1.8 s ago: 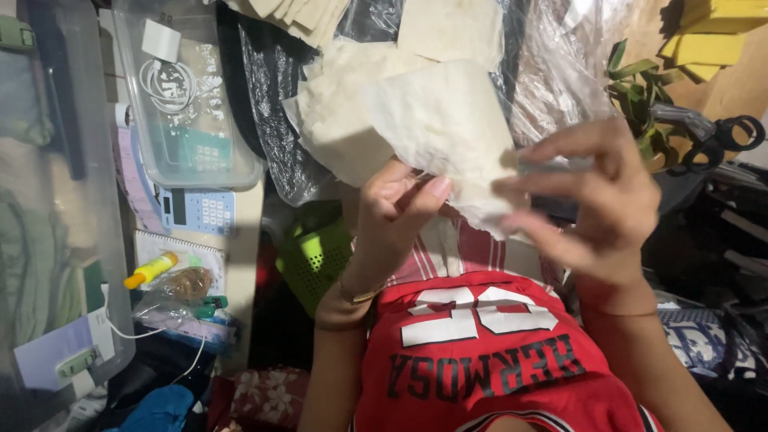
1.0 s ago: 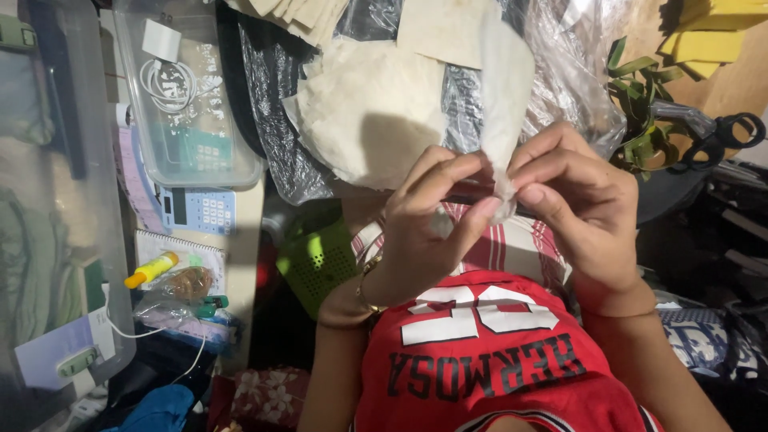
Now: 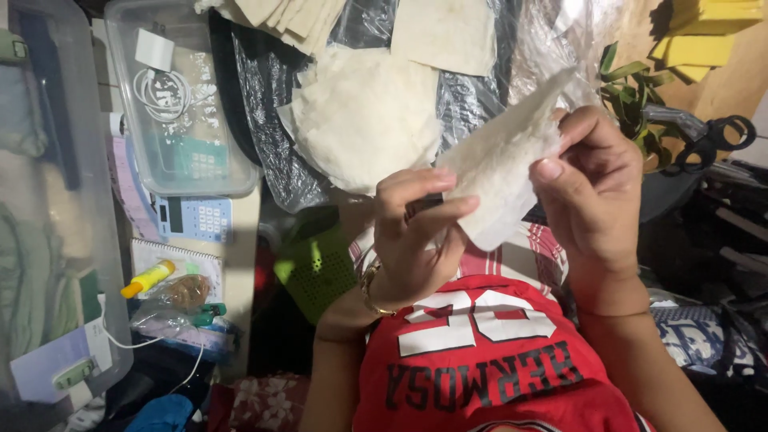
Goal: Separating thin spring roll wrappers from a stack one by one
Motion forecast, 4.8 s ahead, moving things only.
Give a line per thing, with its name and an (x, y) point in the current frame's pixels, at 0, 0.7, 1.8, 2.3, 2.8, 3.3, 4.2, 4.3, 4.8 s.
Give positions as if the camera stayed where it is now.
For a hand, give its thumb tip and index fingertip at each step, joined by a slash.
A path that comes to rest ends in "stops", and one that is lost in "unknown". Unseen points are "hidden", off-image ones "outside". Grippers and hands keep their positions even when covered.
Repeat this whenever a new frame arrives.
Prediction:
thin spring roll wrapper: (504, 158) (490, 198) (434, 171) (488, 169) (502, 150) (512, 139) (495, 163) (489, 133) (492, 157)
left hand: (444, 207)/(466, 197) (467, 217)/(457, 215) (514, 254)/(513, 242) (505, 235)/(511, 220) (497, 206)/(512, 200) (526, 186)/(508, 173) (477, 178)/(470, 176) (479, 187)/(467, 171) (480, 177)/(459, 175)
right hand: (541, 159)/(561, 156) (528, 189)/(558, 180) (522, 249)/(520, 230) (523, 224)/(523, 226) (526, 206)/(525, 210) (534, 179)/(531, 186) (505, 173)/(518, 181) (501, 173)/(522, 183) (505, 173)/(529, 183)

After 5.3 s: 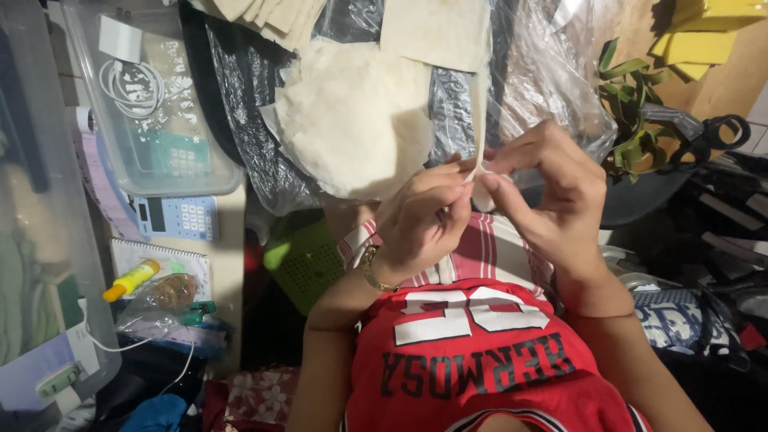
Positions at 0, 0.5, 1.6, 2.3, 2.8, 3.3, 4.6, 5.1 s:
thin spring roll wrapper: (480, 138) (460, 149) (467, 150) (482, 127) (522, 133) (537, 101) (481, 175) (500, 168)
thin spring roll wrapper: hidden hidden hidden hidden (418, 154) (386, 222) (358, 115) (358, 115)
left hand: (469, 190)/(456, 188) (492, 183)/(456, 162) (486, 174)/(461, 134) (448, 159)/(451, 158) (371, 146)/(379, 139) (378, 184)/(385, 187) (453, 178)/(458, 160) (445, 200)/(452, 155)
right hand: (486, 168)/(494, 166) (480, 184)/(494, 184) (474, 167)/(476, 162) (483, 142)/(498, 140) (560, 110)/(581, 125) (576, 91)/(596, 103) (475, 178)/(504, 160) (557, 134)/(559, 122)

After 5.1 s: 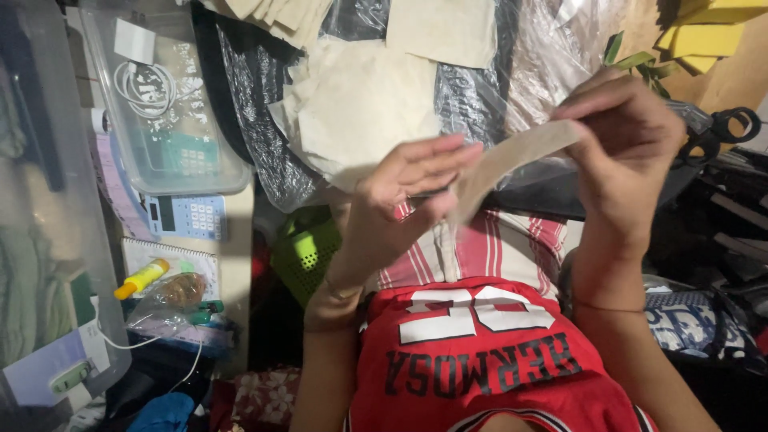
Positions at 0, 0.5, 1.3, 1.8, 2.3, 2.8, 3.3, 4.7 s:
thin spring roll wrapper: (506, 162) (527, 150) (491, 127) (497, 128) (498, 138) (523, 178) (530, 190) (558, 172)
left hand: (452, 194)/(459, 150) (461, 181)/(460, 129) (486, 191)/(495, 150) (475, 195)/(460, 113) (459, 179)/(503, 138) (491, 161)/(490, 160) (508, 170)/(516, 164) (553, 167)/(569, 146)
right hand: (564, 128)/(566, 116) (615, 135)/(618, 121) (510, 198)/(530, 183) (510, 199)/(520, 190) (500, 183)/(516, 176) (543, 165)/(553, 160) (560, 184)/(552, 171) (556, 194)/(544, 190)

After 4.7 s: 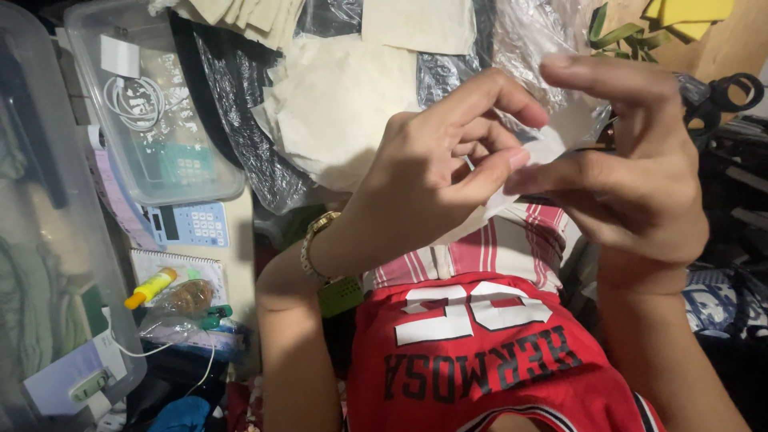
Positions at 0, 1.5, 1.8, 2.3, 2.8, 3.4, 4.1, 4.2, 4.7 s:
thin spring roll wrapper: (528, 162) (519, 131) (528, 117) (563, 100) (541, 92) (453, 113) (452, 145) (436, 140) (434, 110)
left hand: (522, 157)/(534, 136) (497, 143)/(504, 107) (477, 169)/(466, 96) (463, 169)/(475, 130) (483, 168)/(478, 177) (483, 167)/(472, 175) (450, 170)/(428, 191) (457, 164)/(436, 189) (447, 151)/(428, 153)
right hand: (528, 185)/(518, 182) (545, 169)/(600, 113) (542, 133)/(593, 125) (581, 120)/(609, 116) (553, 113)/(562, 110) (497, 145)/(504, 152) (519, 119)/(518, 118) (503, 132)/(508, 119) (473, 133)/(471, 119)

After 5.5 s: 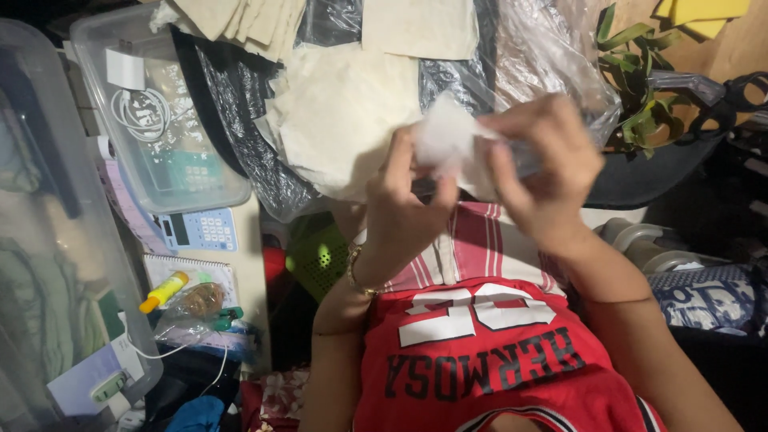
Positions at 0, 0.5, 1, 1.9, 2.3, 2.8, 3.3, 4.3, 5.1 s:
thin spring roll wrapper: (450, 142) (449, 148) (469, 166) (459, 159) (458, 163) (398, 135) (289, 138) (339, 152) (322, 128)
thin spring roll wrapper: hidden hidden hidden hidden (534, 121) (562, 71) (630, 33) (315, 84) hidden
left hand: (442, 174)/(437, 130) (434, 171)/(436, 154) (421, 185)/(448, 139) (424, 156)/(428, 143) (403, 169)/(412, 152) (343, 168)/(348, 154) (260, 166)/(253, 157) (336, 177)/(323, 135) (285, 145)/(251, 107)
right hand: (493, 132)/(488, 125) (478, 138)/(480, 127) (505, 129)/(498, 127) (509, 129)/(527, 126) (548, 103)/(576, 101) (618, 57)/(646, 63) (717, 28)/outside (405, 146)/(434, 122) (460, 24)/outside

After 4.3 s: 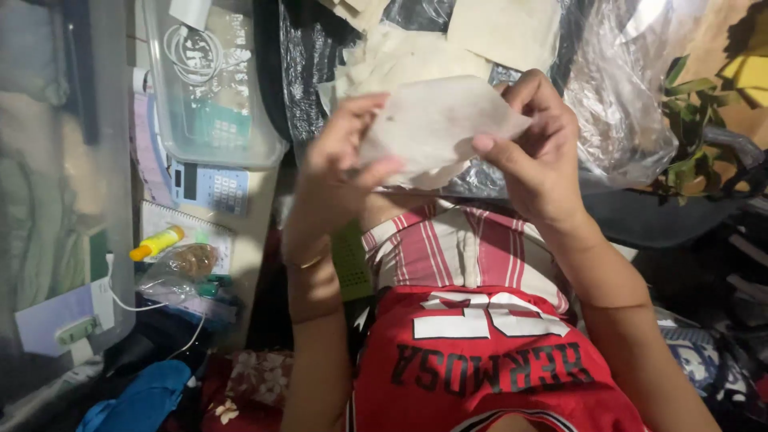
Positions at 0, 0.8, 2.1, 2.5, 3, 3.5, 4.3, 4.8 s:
thin spring roll wrapper: (438, 126) (434, 98) stops
square stack of wrappers: (504, 31) (494, 29) (558, 99) (569, 109) (566, 113) (566, 113) (517, 133) (585, 146)
left hand: (399, 157)/(392, 115) (353, 117)/(334, 71) (519, 201)/(513, 135) (514, 198)/(502, 101) (533, 197)/(525, 110) (539, 199)/(532, 138) (435, 135)/(423, 109) (529, 199)/(526, 157)
right hand: (479, 140)/(512, 123) (529, 43)/(551, 0) (521, 185)/(540, 148) (525, 204)/(543, 169) (559, 195)/(548, 183) (547, 206)/(541, 196) (576, 196)/(599, 179) (532, 190)/(559, 164)

